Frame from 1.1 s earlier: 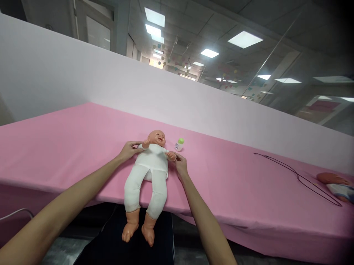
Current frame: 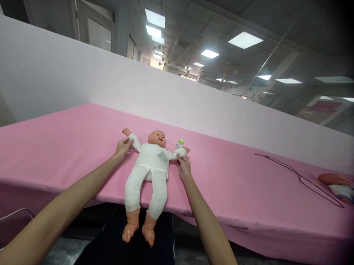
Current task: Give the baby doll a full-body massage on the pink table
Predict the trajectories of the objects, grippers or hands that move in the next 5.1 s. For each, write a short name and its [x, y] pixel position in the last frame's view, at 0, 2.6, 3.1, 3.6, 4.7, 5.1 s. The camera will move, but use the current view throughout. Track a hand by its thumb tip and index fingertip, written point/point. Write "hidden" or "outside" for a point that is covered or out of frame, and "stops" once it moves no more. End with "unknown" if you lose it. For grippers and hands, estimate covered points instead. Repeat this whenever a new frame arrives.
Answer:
left hand: [136, 139]/[134, 142] [182, 128]/[189, 138] unknown
right hand: [177, 154]/[177, 155] [182, 139]/[182, 135] [166, 138]/[171, 129] [162, 150]/[165, 143] [185, 161]/[189, 165] [183, 160]/[192, 157]

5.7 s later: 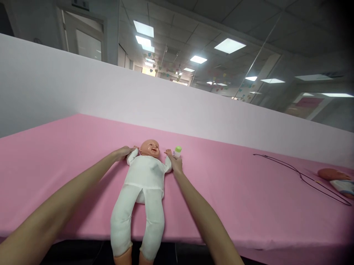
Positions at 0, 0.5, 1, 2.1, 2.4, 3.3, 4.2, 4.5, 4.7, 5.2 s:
left hand: [140, 148]/[136, 152] [120, 170]/[126, 167] unknown
right hand: [169, 152]/[167, 154] [171, 180]/[168, 172] [167, 155]/[166, 154] [166, 153]/[165, 154] [170, 165]/[168, 158] [166, 154]/[164, 155] [166, 153]/[164, 155] [170, 171]/[166, 164] [171, 190]/[166, 182] [188, 167]/[190, 166]

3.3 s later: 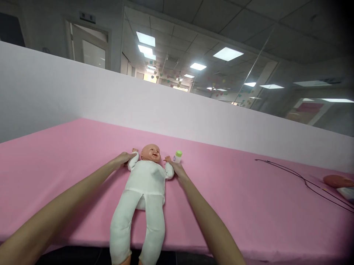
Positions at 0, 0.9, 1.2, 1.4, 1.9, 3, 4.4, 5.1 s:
right hand: [167, 159]/[165, 160] [166, 158]/[164, 160] [170, 176]/[167, 169] [172, 196]/[166, 187] [189, 172]/[190, 171] [181, 162]/[179, 151] [116, 199]/[135, 163] [139, 185]/[147, 160]

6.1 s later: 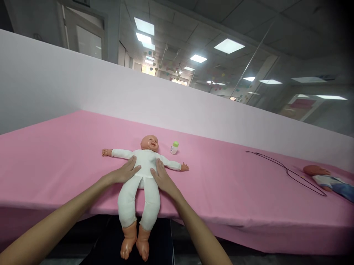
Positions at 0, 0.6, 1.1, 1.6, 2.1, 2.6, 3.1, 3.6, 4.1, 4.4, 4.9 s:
left hand: [141, 166]/[138, 157] [143, 160]/[138, 152] [147, 158]/[144, 150] [153, 161]/[152, 153] [150, 165]/[148, 156] [117, 205]/[124, 197] [116, 244]/[127, 236] [134, 159]/[135, 161] [100, 237]/[104, 226] [121, 182]/[122, 176] [112, 213]/[113, 205]
right hand: [151, 169]/[156, 159] [154, 160]/[158, 155] [149, 158]/[152, 151] [149, 161]/[151, 154] [146, 165]/[148, 156] [181, 161]/[183, 161] [182, 162]/[183, 166] [155, 154]/[156, 161] [181, 153]/[182, 160] [167, 147]/[165, 151] [177, 149]/[177, 156]

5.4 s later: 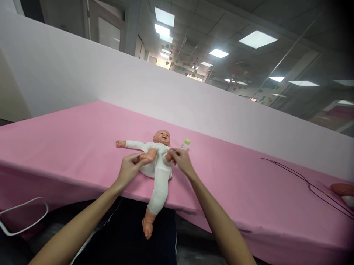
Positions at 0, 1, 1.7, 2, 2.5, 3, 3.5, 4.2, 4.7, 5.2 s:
left hand: [149, 160]/[148, 157] [152, 158]/[152, 157] [145, 169]/[146, 166] [145, 168]/[146, 164] [136, 186]/[138, 183] [136, 195]/[137, 190] [131, 220]/[135, 216] [127, 149]/[125, 148] [151, 135]/[149, 134] unknown
right hand: [171, 147]/[170, 154] [169, 151]/[170, 159] [180, 148]/[179, 152] [180, 149]/[177, 154] [190, 148]/[187, 152] [191, 148]/[191, 154] [195, 167]/[194, 164] [185, 220]/[169, 207] [187, 179]/[184, 172] [180, 217]/[179, 201]

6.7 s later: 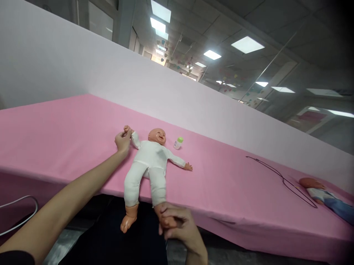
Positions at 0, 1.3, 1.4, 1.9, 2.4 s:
left hand: [132, 130]/[132, 134] [152, 148]/[152, 144] [147, 140]/[147, 138] [153, 147]/[152, 144] [126, 131]/[119, 124]
right hand: [164, 234]/[161, 213] [162, 163]/[161, 157] [162, 186]/[161, 176] [158, 164]/[158, 157] outside/[158, 236]

